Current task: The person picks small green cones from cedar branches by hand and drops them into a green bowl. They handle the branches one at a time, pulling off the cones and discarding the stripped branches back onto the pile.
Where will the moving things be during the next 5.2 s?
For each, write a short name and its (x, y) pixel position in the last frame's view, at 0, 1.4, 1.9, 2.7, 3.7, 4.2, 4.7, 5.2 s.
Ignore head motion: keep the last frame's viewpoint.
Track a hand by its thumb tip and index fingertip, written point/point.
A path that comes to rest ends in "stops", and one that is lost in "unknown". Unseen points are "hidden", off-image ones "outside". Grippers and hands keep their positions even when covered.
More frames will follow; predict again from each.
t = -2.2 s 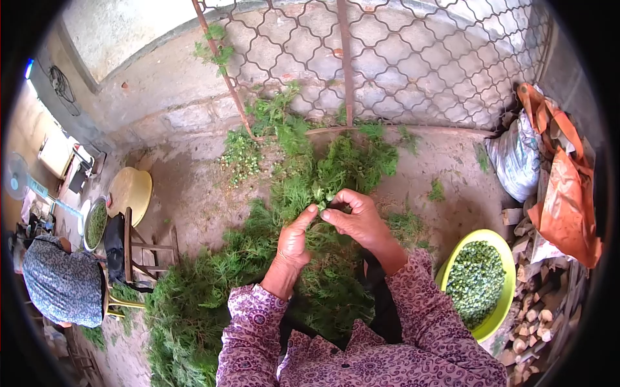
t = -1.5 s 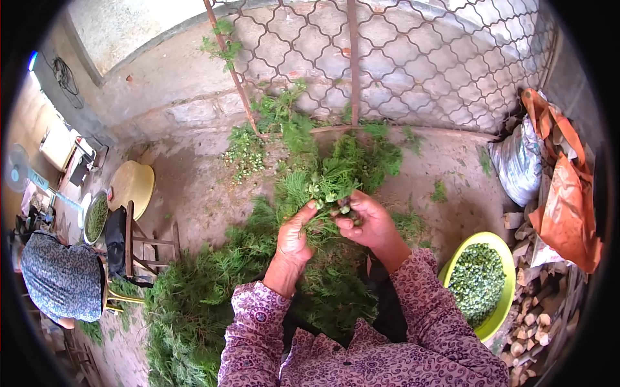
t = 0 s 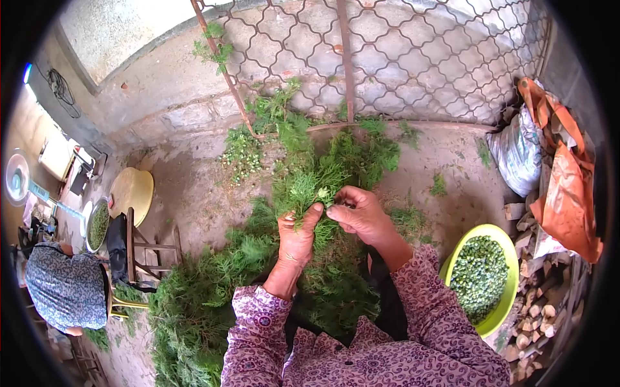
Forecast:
cedar branch with cones: (310, 193) (319, 202) (316, 202) (315, 196) (318, 202) (310, 199) (315, 205) (315, 208)
handful of small green cones: hidden hidden (367, 203) hidden hidden (366, 203) (346, 200) (342, 206)
left hand: (321, 208)/(317, 200) (336, 218)/(336, 206) (325, 215)/(323, 203) (317, 210)/(312, 205) (319, 215)/(319, 209) (301, 206)/(304, 202) (323, 214)/(323, 206) (325, 219)/(326, 207)
right hand: (332, 207)/(334, 208) (340, 203)/(342, 199) (367, 183)/(362, 183) (332, 214)/(334, 211) (330, 205)/(327, 208) (367, 184)/(359, 187) (335, 205)/(334, 195) (334, 215)/(333, 198)

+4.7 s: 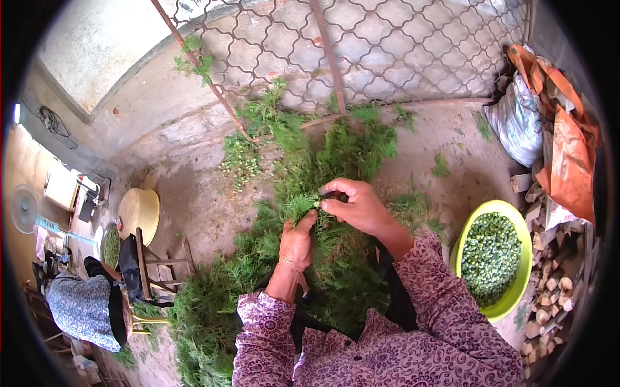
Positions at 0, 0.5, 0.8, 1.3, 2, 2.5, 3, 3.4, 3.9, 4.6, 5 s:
cedar branch with cones: (305, 205) (306, 209) (306, 210) (306, 210) (307, 211) (311, 199) (302, 187) (289, 194) (284, 200) (288, 215) (283, 209)
handful of small green cones: (335, 196) (333, 203) (331, 206) (333, 210) (397, 199) (437, 192) hidden hidden hidden hidden hidden
left hand: (315, 213)/(315, 205) (317, 218)/(318, 206) (320, 223)/(322, 210) (320, 222)/(322, 212) (320, 222)/(318, 213) (314, 211)/(305, 204) (313, 216)/(304, 201) (299, 228)/(296, 203) (307, 227)/(296, 205) (292, 226)/(292, 214) (289, 217)/(286, 212)
right hand: (324, 203)/(323, 193) (325, 213)/(321, 196) (327, 214)/(325, 202) (327, 218)/(326, 206) (329, 217)/(329, 215) (435, 174)/(436, 166) (485, 211)/(489, 207) (352, 215)/(351, 205) (299, 219)/(306, 219) (325, 217)/(318, 206) (356, 198)/(346, 203)

